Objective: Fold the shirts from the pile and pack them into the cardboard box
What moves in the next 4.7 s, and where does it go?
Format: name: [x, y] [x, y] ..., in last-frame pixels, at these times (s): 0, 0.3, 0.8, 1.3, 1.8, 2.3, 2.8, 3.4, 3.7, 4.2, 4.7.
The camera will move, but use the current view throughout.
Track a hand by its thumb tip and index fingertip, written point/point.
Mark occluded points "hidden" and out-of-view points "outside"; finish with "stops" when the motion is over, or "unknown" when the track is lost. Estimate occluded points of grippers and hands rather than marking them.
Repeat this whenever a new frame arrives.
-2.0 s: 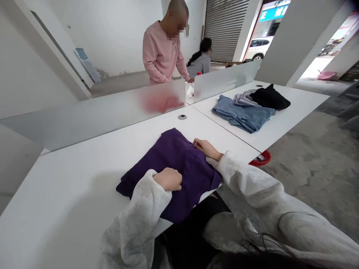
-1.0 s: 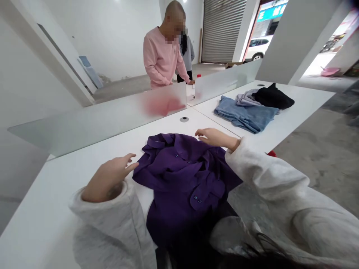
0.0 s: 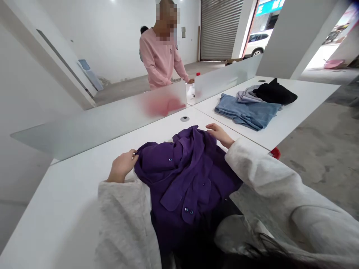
purple button-up shirt: [185, 179] [184, 180] [184, 184] [178, 185] [182, 185] [181, 188] [180, 188] [193, 189] [217, 169] [236, 172] [252, 170]
left hand: [138, 155]/[138, 152] [144, 162]/[151, 157] [149, 150]/[151, 143] [136, 145]/[135, 144] [133, 175]/[134, 171] [159, 174]/[162, 158] [153, 168]/[149, 166] [154, 164]/[150, 162] [131, 130]/[127, 137] [149, 109]/[130, 122] [149, 104]/[131, 114]
right hand: [207, 131]/[205, 127] [196, 149]/[193, 143] [194, 135]/[188, 126] [192, 127]/[191, 127] [198, 157]/[185, 151] [175, 147]/[177, 151] [180, 158]/[173, 157] [179, 133]/[179, 133] [186, 92]/[176, 99] [174, 111]/[179, 111] [186, 108]/[187, 109]

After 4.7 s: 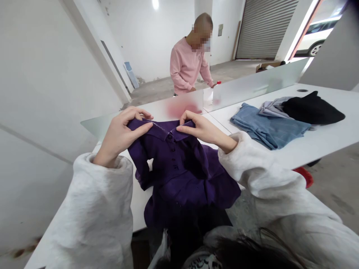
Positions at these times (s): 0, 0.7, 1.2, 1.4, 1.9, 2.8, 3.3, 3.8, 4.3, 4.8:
purple button-up shirt: [182, 178] [181, 178] [183, 177] [183, 177] [182, 180] [178, 188] [190, 159] [160, 169] [173, 190] [172, 182]
left hand: [152, 124]/[141, 130] [151, 124]/[145, 126] [147, 129]/[136, 132] [152, 130]/[142, 133] [155, 134]/[152, 121] [154, 141]/[146, 126] [127, 158]/[127, 155] [84, 133]/[84, 132] [161, 181]/[158, 170] [159, 156]/[156, 150]
right hand: [178, 128]/[182, 127] [177, 135]/[178, 135] [185, 136]/[185, 136] [179, 130]/[180, 131] [178, 130]/[179, 126] [174, 124]/[181, 124] [206, 61]/[204, 67] [163, 87]/[167, 86] [179, 170]/[177, 161] [170, 151]/[170, 144]

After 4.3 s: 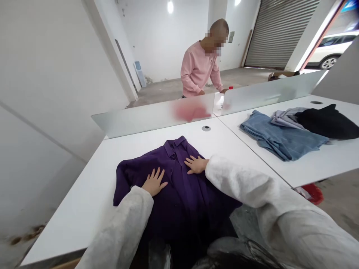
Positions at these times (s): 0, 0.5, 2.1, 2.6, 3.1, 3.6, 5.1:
purple button-up shirt: [178, 193] [178, 185] hidden [181, 184] [180, 182] stops
left hand: [167, 181]/[164, 170] [165, 156]/[162, 149] [176, 160]/[177, 154] [176, 160]/[177, 154] stops
right hand: [185, 172]/[183, 163] [177, 152]/[177, 145] unknown

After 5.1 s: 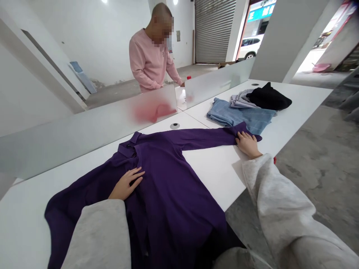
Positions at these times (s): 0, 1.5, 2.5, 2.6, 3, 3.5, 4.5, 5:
purple button-up shirt: [157, 198] [148, 207] [145, 186] [147, 183] [149, 176] [149, 179] [141, 188] [142, 205]
left hand: [142, 179]/[145, 172] [141, 175]/[146, 171] [125, 155]/[129, 154] [127, 153]/[133, 150] [127, 149]/[128, 149] [125, 144]/[125, 144] [147, 215]/[142, 224] unknown
right hand: [236, 137]/[237, 132] [135, 160]/[136, 152] [140, 133]/[137, 135] [141, 134]/[136, 135] [141, 135]/[137, 138] [136, 136]/[132, 137] [132, 148]/[129, 141] [133, 144]/[129, 141]

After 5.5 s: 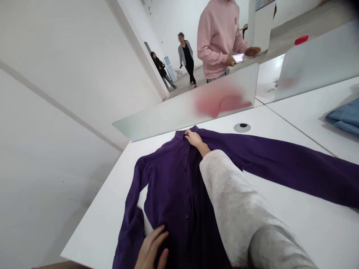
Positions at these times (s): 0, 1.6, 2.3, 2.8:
purple button-up shirt: [185, 196] [175, 213] [176, 216] [185, 224]
left hand: [165, 252]/[169, 236] outside outside outside
right hand: [186, 136]/[185, 135] [190, 136]/[191, 134] [191, 134]/[192, 131] [196, 181]/[190, 181]

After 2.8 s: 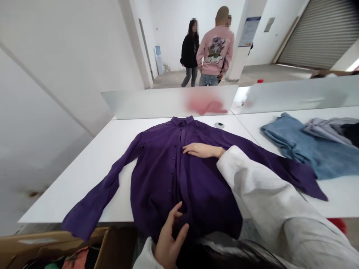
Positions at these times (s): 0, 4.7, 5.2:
purple button-up shirt: [179, 178] [170, 182] [170, 181]
right hand: [189, 153]/[182, 154] [180, 125]/[178, 120] [167, 133]/[170, 128]

